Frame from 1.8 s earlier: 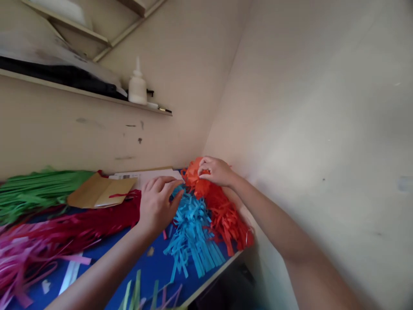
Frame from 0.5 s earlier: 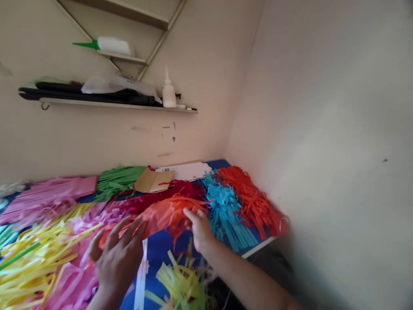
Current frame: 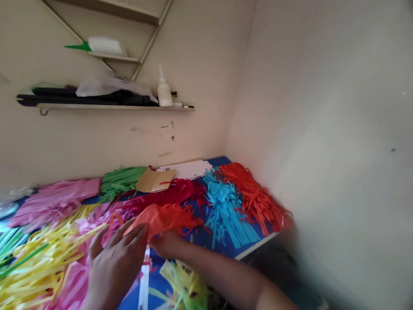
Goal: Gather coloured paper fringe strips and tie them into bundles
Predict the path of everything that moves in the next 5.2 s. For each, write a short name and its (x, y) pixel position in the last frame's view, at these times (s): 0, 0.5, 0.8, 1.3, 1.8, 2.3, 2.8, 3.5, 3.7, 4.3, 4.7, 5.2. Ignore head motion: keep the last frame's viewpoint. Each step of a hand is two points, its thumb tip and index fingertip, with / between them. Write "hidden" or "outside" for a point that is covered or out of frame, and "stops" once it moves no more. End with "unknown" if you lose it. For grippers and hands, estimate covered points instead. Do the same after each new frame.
orange paper fringe sheet: (155, 220) (188, 232) (189, 233) (185, 227) (185, 230) (188, 230) (188, 230) (189, 227) (188, 227) (188, 226) (185, 225) (184, 227)
left hand: (143, 237)/(148, 228) (172, 244)/(184, 238) (176, 235)/(186, 229) (177, 249)/(183, 232) (176, 239)/(180, 243) (178, 227)/(175, 234) (177, 228)/(174, 233) (178, 237)/(182, 235) (178, 235)/(181, 234) (177, 225)/(172, 236) (178, 228)/(183, 230) (174, 230)/(180, 232)

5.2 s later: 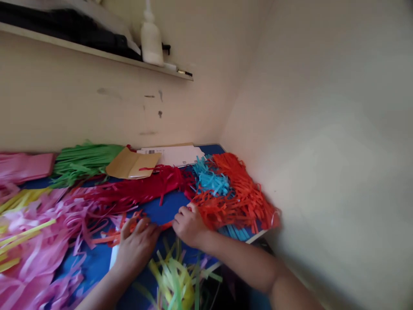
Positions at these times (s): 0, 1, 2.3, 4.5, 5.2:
orange paper fringe sheet: (166, 226) (168, 228) (168, 228) (129, 266) (147, 298)
left hand: (153, 230)/(161, 232) (154, 233)/(161, 233) (151, 232)/(157, 230) (122, 287)/(145, 270) (124, 305)/(138, 291)
right hand: (175, 223)/(176, 226) (178, 221)/(178, 223) (179, 220)/(180, 220) (133, 276)/(133, 275) (135, 303)/(146, 292)

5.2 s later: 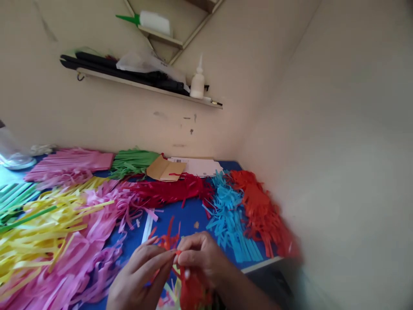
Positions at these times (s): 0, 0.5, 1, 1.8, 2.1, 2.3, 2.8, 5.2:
orange paper fringe sheet: (181, 263) (170, 277) (157, 267) (164, 274) (176, 284) (182, 292) (184, 298) hidden
left hand: (168, 260)/(175, 256) (159, 270)/(164, 262) (161, 257)/(163, 254) (172, 251)/(170, 252) (187, 255)/(186, 256) (191, 259)/(191, 261) (197, 270)/(191, 261) unknown
right hand: (176, 260)/(178, 262) (161, 258)/(167, 256) (197, 202)/(195, 204) (194, 213)/(191, 213) (192, 250)/(189, 252) (199, 250)/(196, 253) (198, 262)/(196, 264) (267, 261)/(264, 269)

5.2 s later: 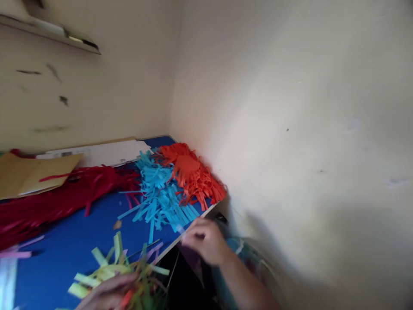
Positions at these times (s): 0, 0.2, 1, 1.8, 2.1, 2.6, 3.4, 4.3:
thin white string: (176, 263) (141, 264) (109, 297) outside outside (102, 304) outside outside
right hand: (188, 228)/(190, 234) (135, 280)/(138, 285) (113, 295)/(117, 306) (108, 303)/outside outside (107, 299)/outside outside outside

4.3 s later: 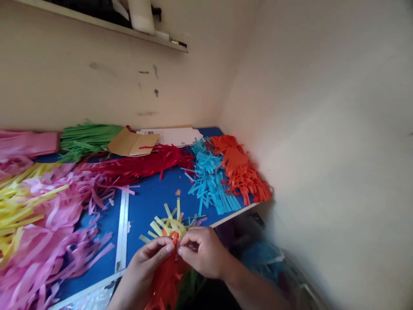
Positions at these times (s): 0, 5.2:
right hand: (181, 250)/(178, 257) (232, 158)/(229, 157)

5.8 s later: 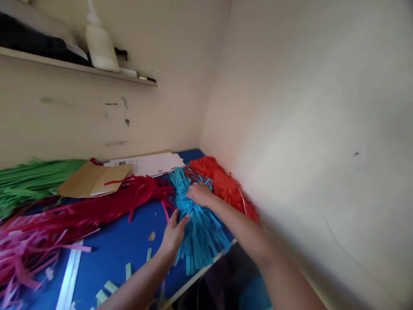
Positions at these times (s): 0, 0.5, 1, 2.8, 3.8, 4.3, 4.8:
light blue paper fringe sheet: (192, 211) (199, 202) (204, 173) (54, 280) (120, 257) (119, 256) (122, 248)
left hand: (190, 213)/(182, 206) (191, 208)/(189, 199) (187, 198)/(186, 191) outside/(54, 308) (105, 269)/(108, 267) (63, 289)/(77, 273) (139, 269)/(140, 247)
right hand: (188, 195)/(188, 199) (196, 191)/(195, 191) (229, 151)/(227, 154) (109, 238)/(86, 253) (142, 247)/(147, 250) (143, 241)/(148, 239) (143, 241)/(148, 238)

